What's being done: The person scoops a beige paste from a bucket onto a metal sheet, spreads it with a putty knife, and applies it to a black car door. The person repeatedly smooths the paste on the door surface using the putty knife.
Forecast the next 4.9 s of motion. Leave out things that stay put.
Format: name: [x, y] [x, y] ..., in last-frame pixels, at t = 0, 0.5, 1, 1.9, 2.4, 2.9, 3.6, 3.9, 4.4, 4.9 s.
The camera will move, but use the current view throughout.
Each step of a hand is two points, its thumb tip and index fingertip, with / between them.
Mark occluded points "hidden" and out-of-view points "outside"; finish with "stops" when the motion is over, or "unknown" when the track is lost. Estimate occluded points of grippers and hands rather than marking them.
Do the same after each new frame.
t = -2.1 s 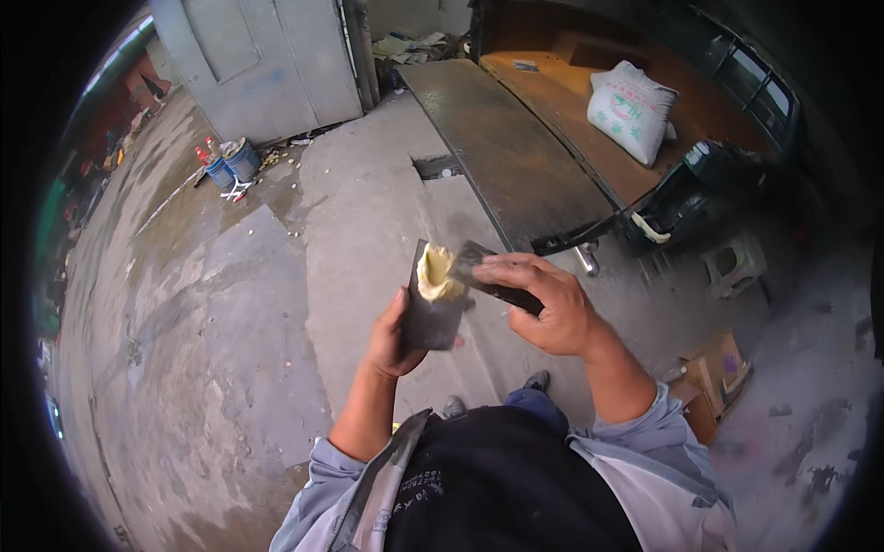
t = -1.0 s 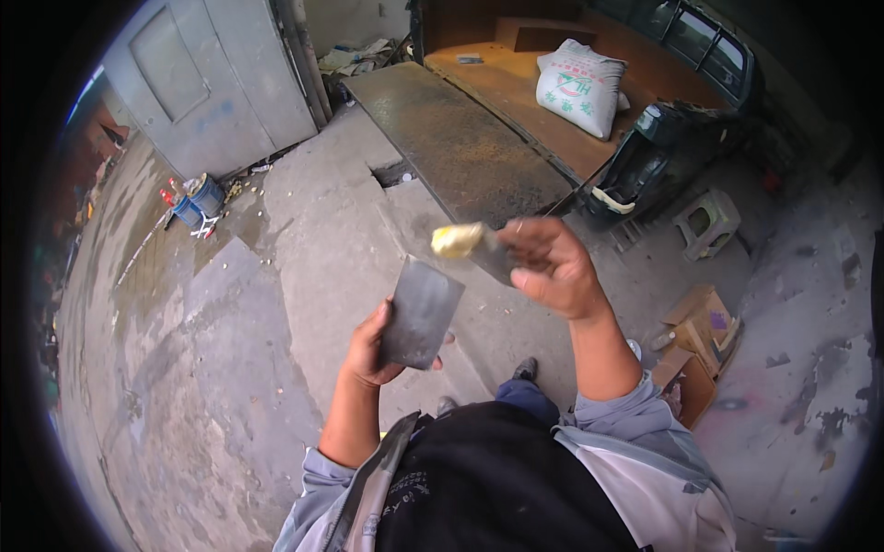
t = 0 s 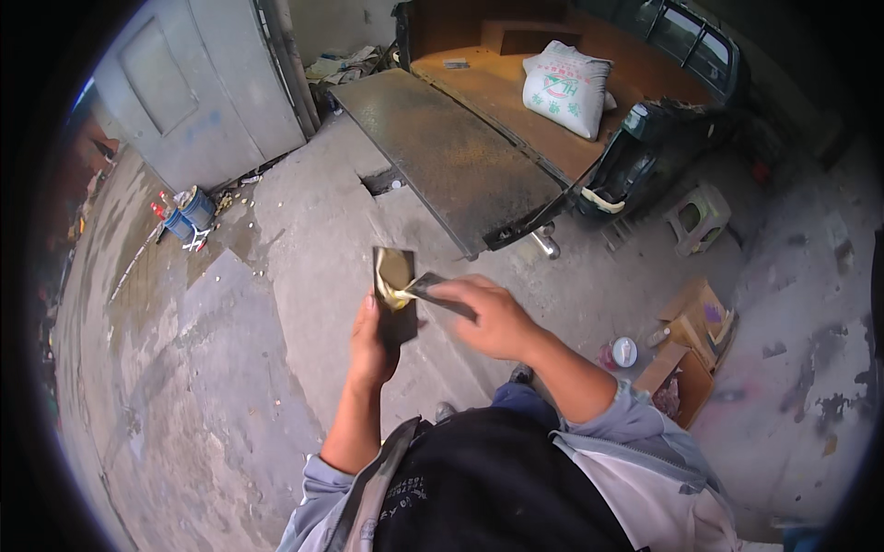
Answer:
wide metal mixing sheet: [395, 294] [398, 290] [440, 307] [414, 288] [427, 283] [434, 277] [444, 283] [421, 269] [444, 297] [447, 317]
metal putty scraper: [442, 295] [498, 274] [493, 266] [500, 266] [478, 279] [489, 300] [528, 281] [490, 320] [496, 276] [490, 281]
left hand: [370, 295]/[398, 276] [362, 291]/[408, 263] [419, 306]/[436, 284] [408, 297]/[405, 272] [423, 291]/[409, 271] [427, 291]/[412, 269] [435, 288]/[430, 260] [414, 283]/[413, 248] [431, 293]/[449, 277] [401, 297]/[457, 295]
right hand: [465, 313]/[434, 284] [513, 289]/[506, 244] [514, 268]/[505, 213] [519, 274]/[526, 230] [490, 310]/[498, 267] [494, 317]/[493, 276] [531, 277]/[537, 242] [502, 316]/[510, 268] [513, 272]/[519, 214] [514, 309]/[481, 267]

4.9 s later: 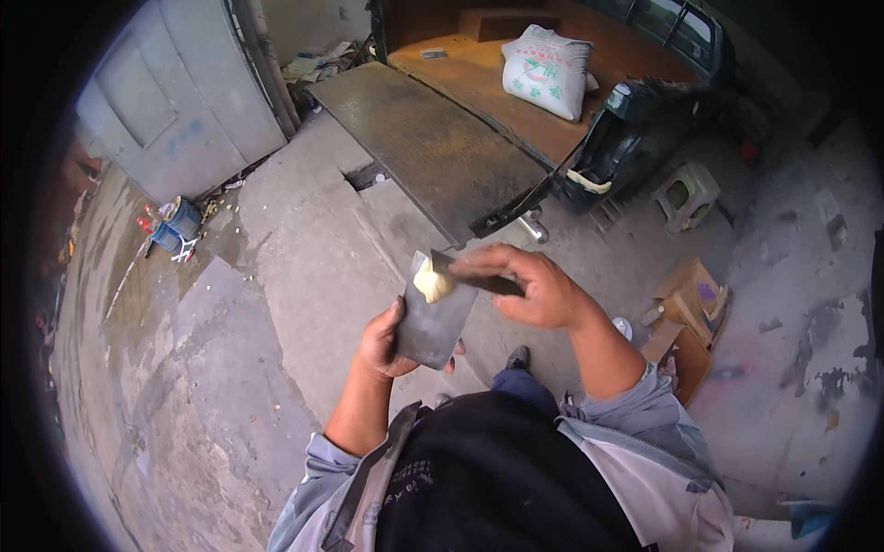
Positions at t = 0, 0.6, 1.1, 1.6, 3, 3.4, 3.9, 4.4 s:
wide metal mixing sheet: [435, 312] [412, 269] [430, 313] [433, 270] [423, 288] [452, 274] [545, 250] [641, 230]
metal putty scraper: [475, 273] [450, 272] [472, 262] [476, 300] [480, 272] [536, 241] [588, 249] [663, 217]
left hand: [386, 295]/[443, 288] [392, 281]/[409, 255] [381, 295]/[439, 281] [409, 285]/[431, 251] [391, 277]/[430, 266] [410, 263]/[459, 250] [535, 250]/[540, 243] [626, 197]/[641, 219]
right hand: [502, 300]/[465, 259] [470, 294]/[441, 258] [499, 283]/[464, 254] [487, 297]/[480, 247] [503, 297]/[468, 267] [538, 278]/[539, 229] [604, 250]/[602, 213] [672, 234]/[662, 207]

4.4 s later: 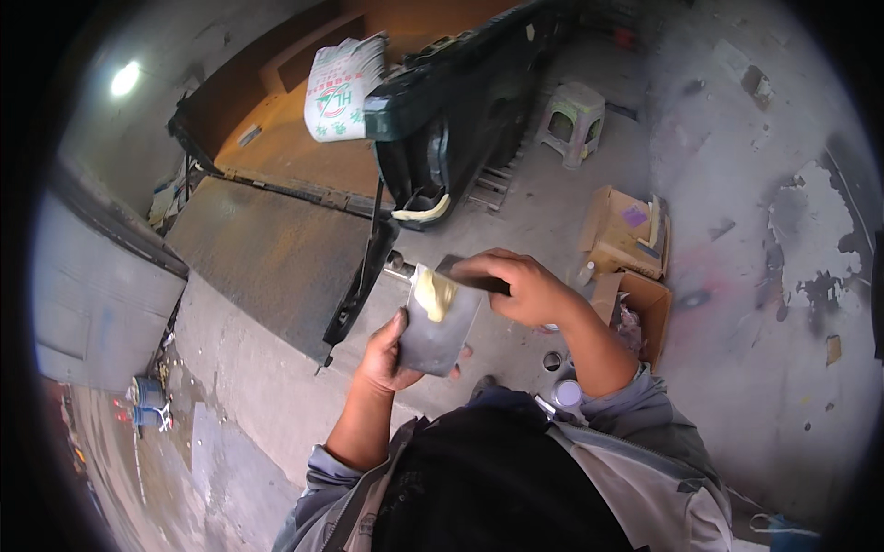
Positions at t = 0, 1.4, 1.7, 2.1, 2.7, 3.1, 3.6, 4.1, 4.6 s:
wide metal mixing sheet: [439, 322] [542, 128] [573, 120] [594, 104] [587, 70] [602, 68] [621, 61] [614, 56] [599, 44]
metal putty scraper: [471, 276] [559, 164] [608, 118] [620, 95] [605, 70] [622, 58] [631, 71] [633, 48] [611, 45]
left hand: [391, 305]/[443, 294] [523, 122]/[539, 128] [565, 112]/[572, 122] [574, 82]/[598, 102] [579, 64]/[586, 69] [586, 53]/[605, 65] [619, 57]/[619, 60] [603, 44]/[617, 57] [593, 39]/[597, 43]
right hand: [495, 290]/[463, 264] [568, 163]/[575, 146] [619, 121]/[625, 105] [628, 111]/[617, 89] [611, 79]/[605, 63] [628, 69]/[619, 53] [636, 69]/[634, 64] [637, 57]/[633, 44] [614, 49]/[609, 39]

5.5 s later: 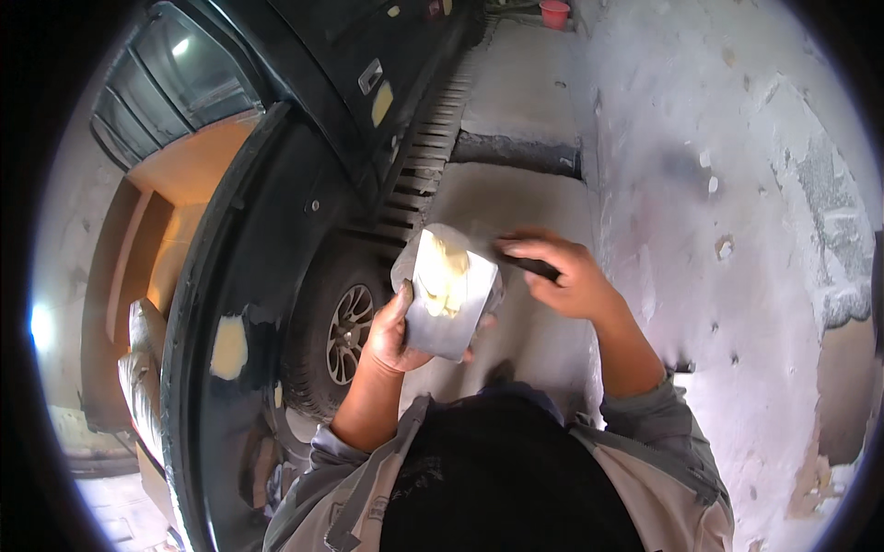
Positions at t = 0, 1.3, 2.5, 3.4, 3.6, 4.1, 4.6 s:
wide metal mixing sheet: [450, 297] [569, 124] [500, 50] [488, 43] [476, 45] [439, 51] [464, 53]
metal putty scraper: [522, 261] [613, 102] [549, 55] [497, 15] [479, 21] [469, 40] [462, 30]
left hand: [393, 278]/[459, 263] [542, 109]/[569, 119] [482, 43]/[493, 47] [465, 39]/[481, 40] [457, 43]/[467, 43] [439, 53]/[432, 50] [437, 53]/[449, 48]
right hand: [532, 274]/[513, 247] [620, 122]/[603, 96] [560, 58]/[549, 45] [507, 23]/[495, 9] [492, 27]/[473, 16] [477, 42]/[457, 32] [476, 33]/[460, 23]

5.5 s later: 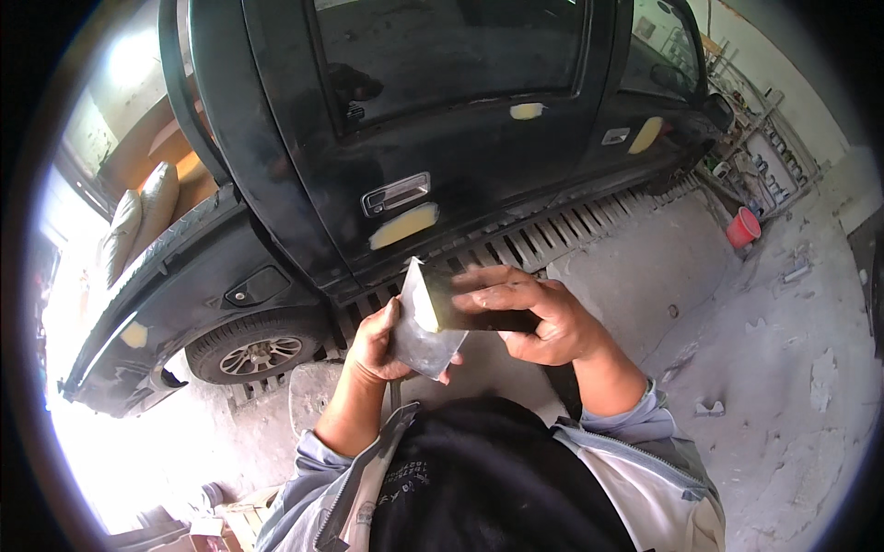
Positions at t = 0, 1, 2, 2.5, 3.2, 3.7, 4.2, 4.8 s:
wide metal mixing sheet: [425, 328] [438, 297] [426, 329] [426, 295] [410, 323] [397, 263] [429, 271] [420, 250]
metal putty scraper: [477, 306] [501, 298] [478, 303] [484, 282] [451, 290] [454, 316] [496, 214] [480, 205]
left hand: [382, 298]/[440, 294] [422, 309]/[424, 267] [386, 304]/[441, 299] [395, 292]/[426, 273] [366, 300]/[425, 294] [363, 272]/[397, 245] [394, 258]/[432, 250] [386, 250]/[419, 234]
right hand: [507, 326]/[476, 294] [514, 301]/[507, 257] [508, 330]/[483, 300] [492, 297]/[475, 262] [479, 317]/[444, 294] [477, 313]/[470, 269] [520, 235]/[510, 198] [493, 229]/[484, 203]

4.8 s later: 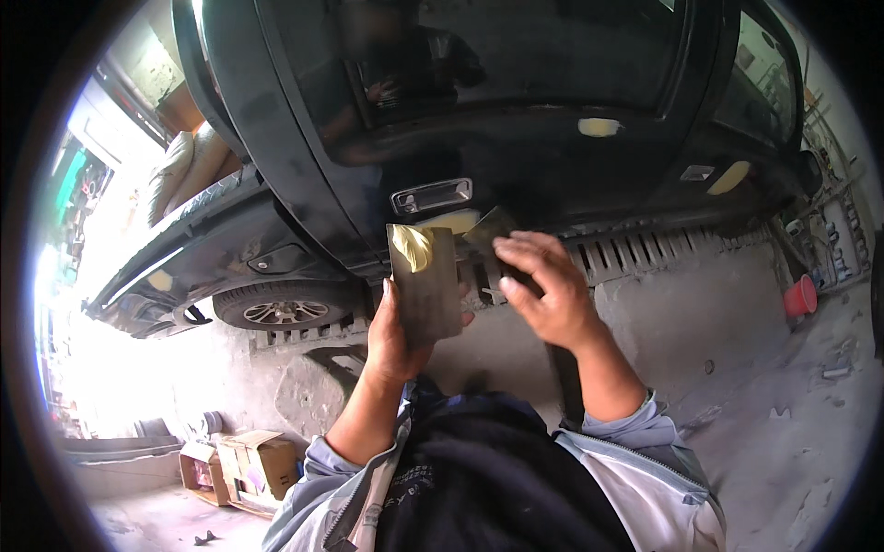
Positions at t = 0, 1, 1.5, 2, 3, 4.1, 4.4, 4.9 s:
wide metal mixing sheet: [424, 283] [382, 318] [389, 312] [397, 303] [400, 312] [342, 248] [344, 259] [339, 268]
metal putty scraper: [500, 251] [482, 295] [458, 266] [447, 240] [437, 236] [449, 249] [446, 248] [430, 234]
left hand: [382, 281]/[431, 262] [353, 314]/[390, 307] [366, 310]/[396, 305] [377, 302]/[402, 292] [383, 307]/[407, 303] [318, 259]/[344, 220] [322, 268]/[347, 236] [319, 273]/[338, 247]
right hand: [509, 281]/[503, 250] [485, 305]/[486, 283] [455, 283]/[456, 263] [444, 260]/[437, 247] [433, 252]/[425, 240] [444, 265]/[440, 251] [440, 265]/[434, 251] [424, 252]/[416, 238]

